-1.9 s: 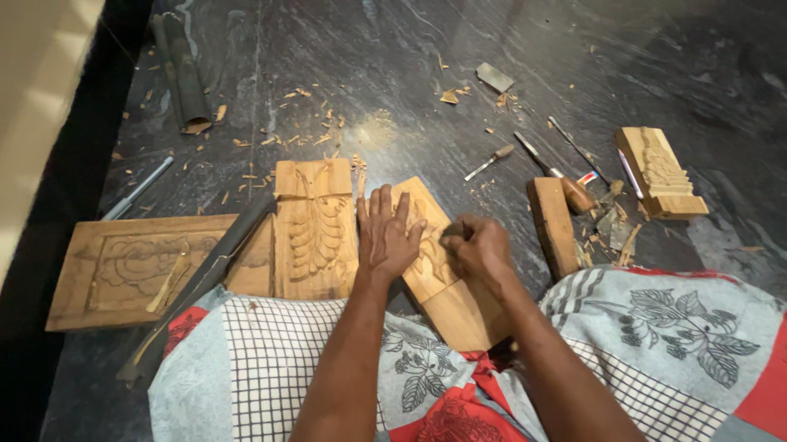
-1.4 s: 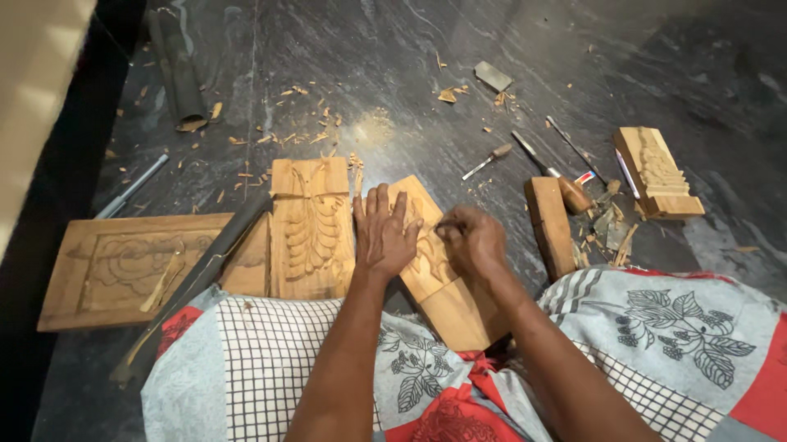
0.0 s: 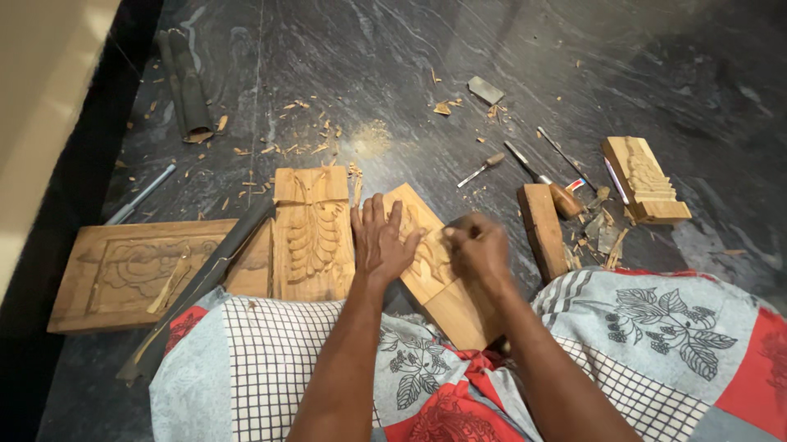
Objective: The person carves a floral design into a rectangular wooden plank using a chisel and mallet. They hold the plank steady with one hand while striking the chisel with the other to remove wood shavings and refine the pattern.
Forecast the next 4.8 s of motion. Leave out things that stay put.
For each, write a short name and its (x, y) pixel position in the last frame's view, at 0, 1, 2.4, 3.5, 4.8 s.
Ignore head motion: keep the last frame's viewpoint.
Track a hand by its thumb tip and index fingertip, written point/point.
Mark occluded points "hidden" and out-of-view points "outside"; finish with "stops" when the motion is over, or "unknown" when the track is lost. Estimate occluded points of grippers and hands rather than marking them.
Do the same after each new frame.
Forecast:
small folded piece of sandpaper: (453, 231) (437, 234) (478, 214) (452, 231) (449, 229)
right hand: (451, 231)/(456, 241) (436, 237)/(443, 233) (468, 220)/(475, 221) (447, 235)/(454, 241) (437, 234)/(449, 227)

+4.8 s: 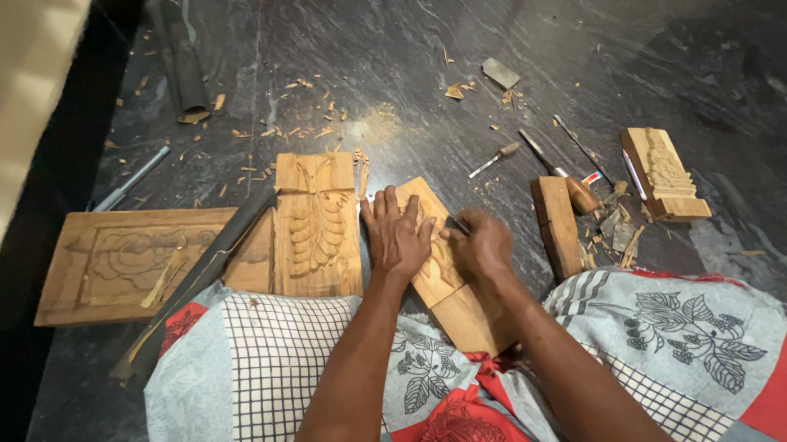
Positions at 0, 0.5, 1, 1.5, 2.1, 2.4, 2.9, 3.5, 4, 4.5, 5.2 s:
small folded piece of sandpaper: (457, 225) (465, 228) (455, 228) (449, 223) (451, 234) (456, 230) (451, 224) (455, 213) (452, 210) (500, 204) (444, 226)
right hand: (444, 230)/(457, 223) (450, 230)/(453, 229) (448, 239)/(457, 234) (446, 228)/(457, 223) (446, 237)/(453, 230) (443, 235)/(451, 230) (439, 233)/(453, 228) (453, 219)/(460, 216) (453, 218)/(457, 215) (483, 208)/(487, 214) (446, 228)/(455, 227)

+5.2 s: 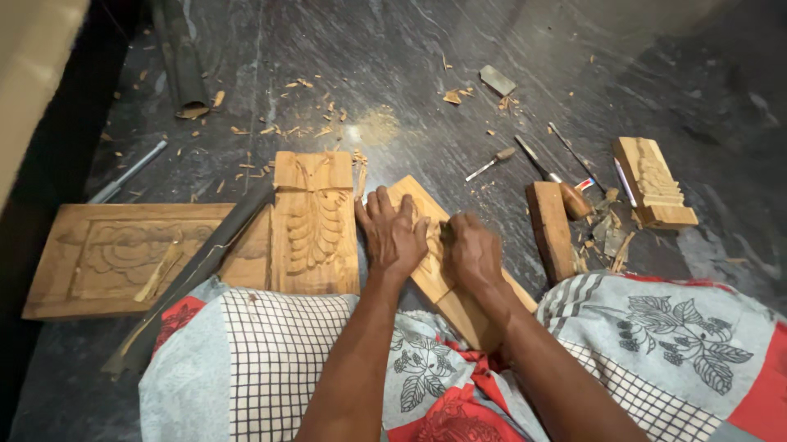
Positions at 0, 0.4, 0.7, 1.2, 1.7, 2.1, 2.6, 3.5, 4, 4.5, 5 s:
small folded piece of sandpaper: (444, 230) (443, 234) (442, 227) (443, 227) (491, 221) (485, 223) (474, 223) (454, 228) (443, 228) (466, 225) (444, 230)
right hand: (446, 232)/(454, 231) (436, 240)/(447, 237) (440, 233)/(449, 233) (439, 233)/(444, 232) (478, 223)/(485, 212) (471, 222)/(477, 206) (468, 231)/(466, 213) (452, 237)/(454, 228) (444, 234)/(449, 226) (462, 231)/(459, 236) (444, 234)/(451, 233)

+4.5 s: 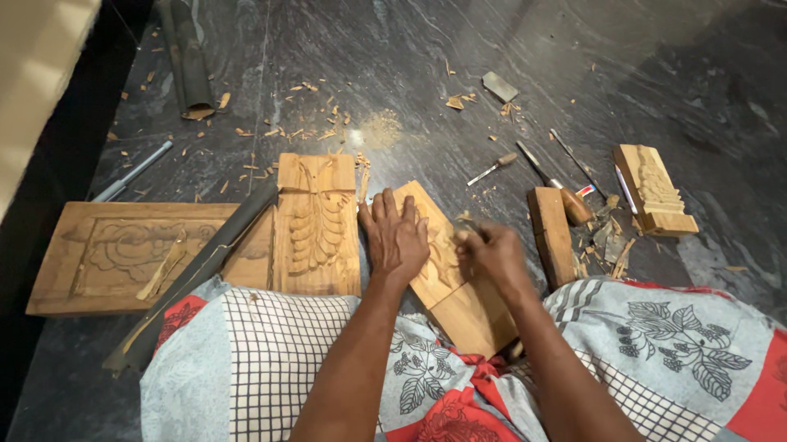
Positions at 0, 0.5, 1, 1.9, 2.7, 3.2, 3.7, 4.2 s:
small folded piece of sandpaper: (466, 228) (444, 233) (479, 230) (479, 224) (448, 233) (477, 219) (455, 231) (451, 232)
right hand: (462, 234)/(459, 239) (444, 237)/(451, 236) (474, 234)/(472, 245) (473, 228)/(470, 238) (449, 236)/(454, 233) (462, 223)/(465, 228) (449, 234)/(455, 229) (446, 232)/(452, 235)

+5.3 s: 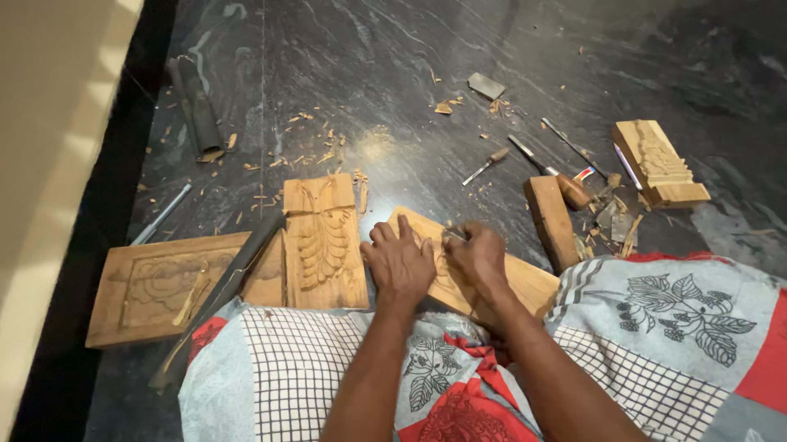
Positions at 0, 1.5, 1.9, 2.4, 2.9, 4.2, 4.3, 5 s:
light wooden plank with floral carving: (473, 273) (475, 271) (475, 273) (474, 274) (473, 269) (427, 266) (431, 260) (441, 242)
small folded piece of sandpaper: (454, 233) (425, 234) (431, 254) (437, 247) (473, 223) (527, 222) (534, 218) (508, 233)
left hand: (428, 242)/(397, 216) (413, 229)/(405, 213) (413, 228)/(405, 214) (413, 231)/(404, 214) (410, 227)/(401, 213) (476, 291)/(410, 241) (469, 287)/(422, 227) (465, 282)/(440, 197)
right hand: (450, 236)/(453, 236) (429, 250)/(433, 251) (431, 251)/(436, 252) (436, 246)/(442, 250) (464, 228)/(469, 224) (524, 224)/(519, 224) (527, 223)/(524, 223) (508, 240)/(502, 235)

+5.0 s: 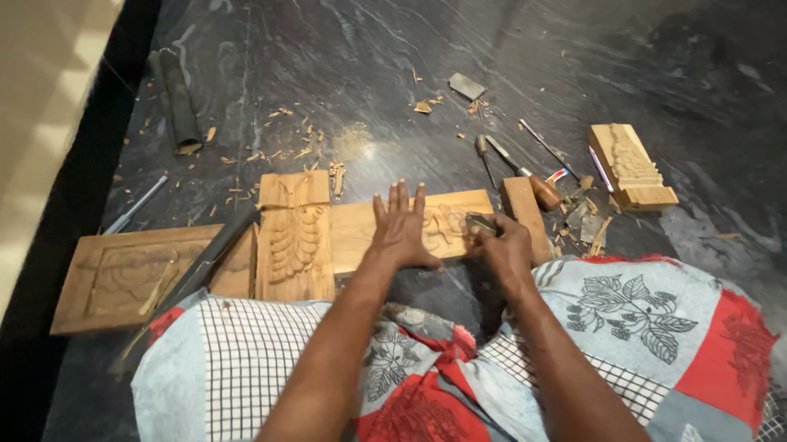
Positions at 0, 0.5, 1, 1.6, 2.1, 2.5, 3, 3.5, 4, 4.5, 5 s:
small folded piece of sandpaper: (481, 223) (480, 232) (457, 227) (448, 219) (450, 225) (457, 224) (449, 217) (450, 223) (455, 225) (446, 232) (442, 221)
left hand: (437, 271)/(416, 187) (444, 263)/(417, 188) (444, 260)/(419, 186) (442, 253)/(420, 188) (443, 247)/(419, 187) (444, 248)/(418, 188) (440, 251)/(418, 186) (443, 248)/(418, 188) (440, 253)/(418, 188) stops
right hand: (480, 231)/(475, 226) (464, 234)/(471, 234) (452, 235)/(463, 227) (449, 228)/(456, 226) (448, 224)/(452, 223) (457, 229)/(461, 224) (447, 223)/(452, 218) (447, 227)/(450, 221) (449, 224)/(454, 222) (448, 235)/(451, 232) (447, 231)/(453, 226)

